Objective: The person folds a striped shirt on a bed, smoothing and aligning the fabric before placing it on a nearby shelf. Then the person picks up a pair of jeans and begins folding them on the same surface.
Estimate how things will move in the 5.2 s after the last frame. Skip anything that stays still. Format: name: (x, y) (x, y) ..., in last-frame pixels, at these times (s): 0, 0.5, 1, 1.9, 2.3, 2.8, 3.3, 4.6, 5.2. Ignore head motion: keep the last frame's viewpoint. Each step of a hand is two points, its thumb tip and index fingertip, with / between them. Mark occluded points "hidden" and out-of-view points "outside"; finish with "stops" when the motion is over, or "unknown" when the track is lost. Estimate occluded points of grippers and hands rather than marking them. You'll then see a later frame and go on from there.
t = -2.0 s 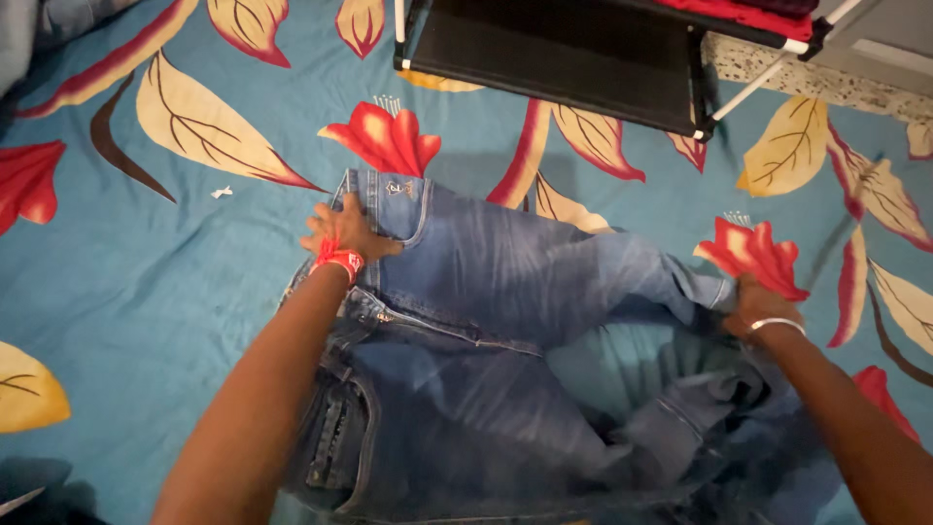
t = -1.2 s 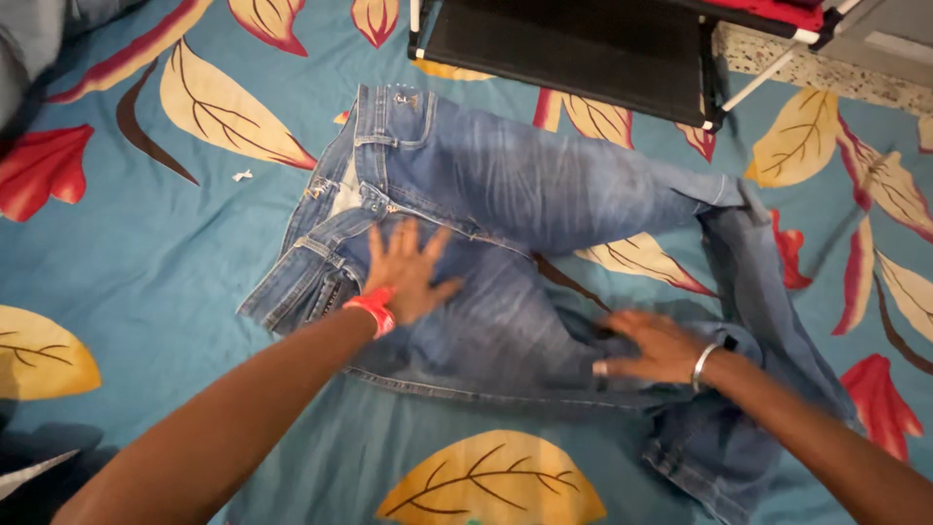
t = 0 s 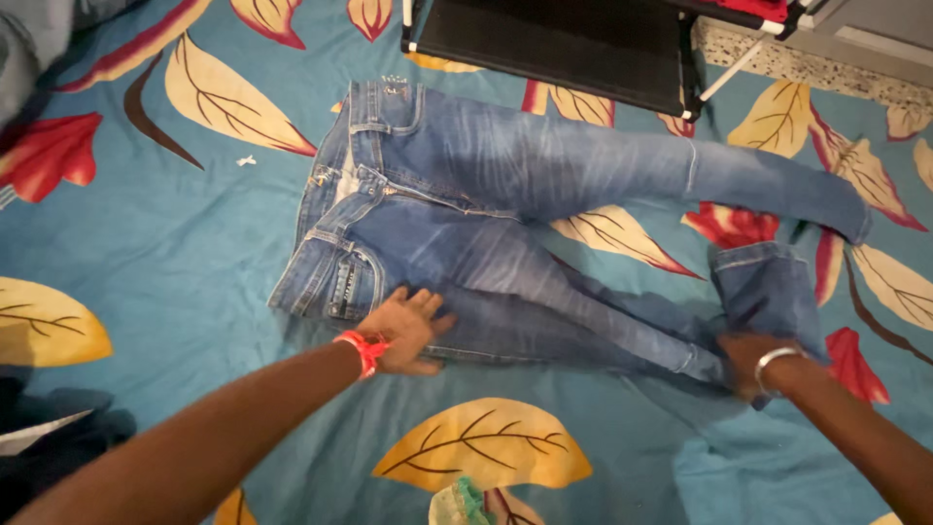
blue denim jeans: (525, 233) (528, 237) (526, 235) (522, 249) (525, 255) (523, 253) (523, 254) (526, 259) (527, 249)
left hand: (431, 370)/(447, 318) (381, 325)/(386, 264) (348, 301)/(307, 239) (333, 256)/(328, 256) (313, 298)/(312, 285) (402, 259)/(372, 222) (410, 253)/(374, 212) (417, 291)/(392, 232) (317, 368)/(342, 305)
right hand: (744, 391)/(716, 343) (550, 369)/(545, 322) (565, 358)/(552, 313) (561, 402)/(572, 362) (567, 421)/(569, 382) (495, 343)/(503, 331) (495, 349)/(506, 336) (495, 355)/(506, 338) (542, 406)/(517, 343)

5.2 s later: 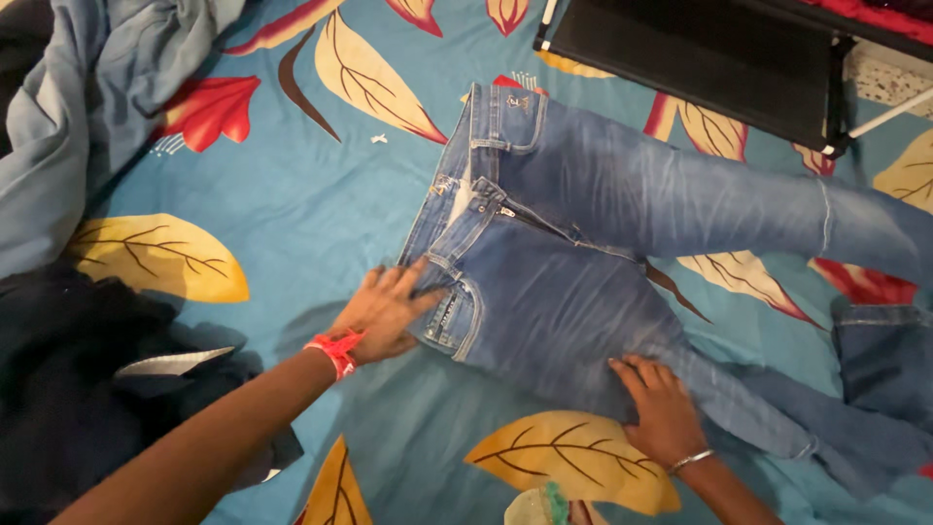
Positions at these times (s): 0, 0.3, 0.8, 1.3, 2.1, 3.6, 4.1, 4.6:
blue denim jeans: (639, 265) (648, 270) (697, 296) (661, 272) (656, 229) (650, 289) (659, 296) (654, 278)
left hand: (414, 344)/(447, 290) (436, 299)/(463, 281) (451, 222)/(481, 207) (451, 223)/(439, 185) (474, 227)/(449, 162) (414, 259)/(421, 206) (461, 224)/(459, 197) (454, 288)/(438, 248)
right hand: (622, 427)/(606, 358) (685, 422)/(682, 389) (900, 366)/(876, 350) (700, 316)/(739, 279) (666, 278)/(671, 230) (669, 336)/(673, 314) (700, 360)/(686, 307) (653, 339)/(643, 280)

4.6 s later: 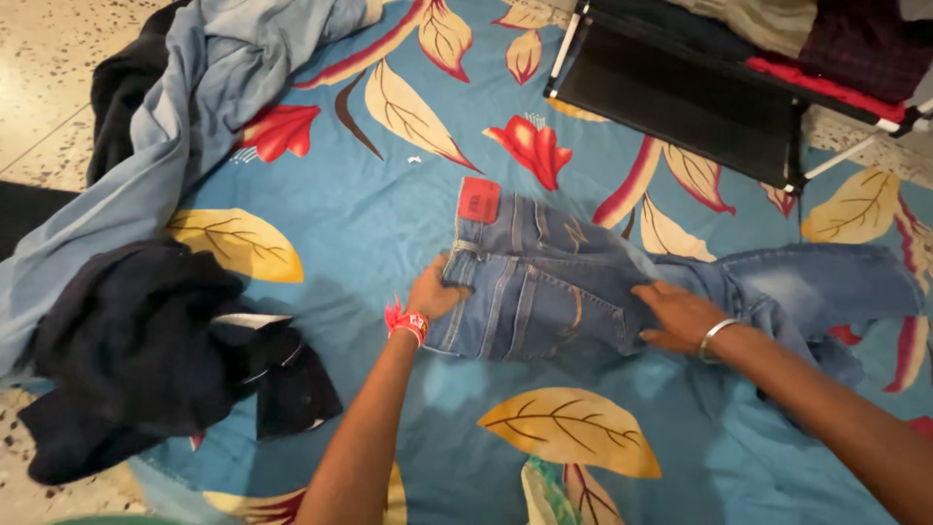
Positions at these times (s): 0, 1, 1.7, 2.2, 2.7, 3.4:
blue denim jeans: (641, 289) (650, 274) (670, 245) (689, 129) (630, 296) (625, 295)
left hand: (465, 294)/(453, 260) (456, 271)/(454, 269) (483, 196)/(487, 193) (424, 80)/(442, 66) (425, 288)/(426, 293) (468, 306)/(474, 290)
right hand: (641, 343)/(632, 291) (603, 317)/(606, 252) (627, 289)/(696, 277) (868, 136)/(868, 120) (649, 435)/(647, 404) (606, 262)/(621, 222)

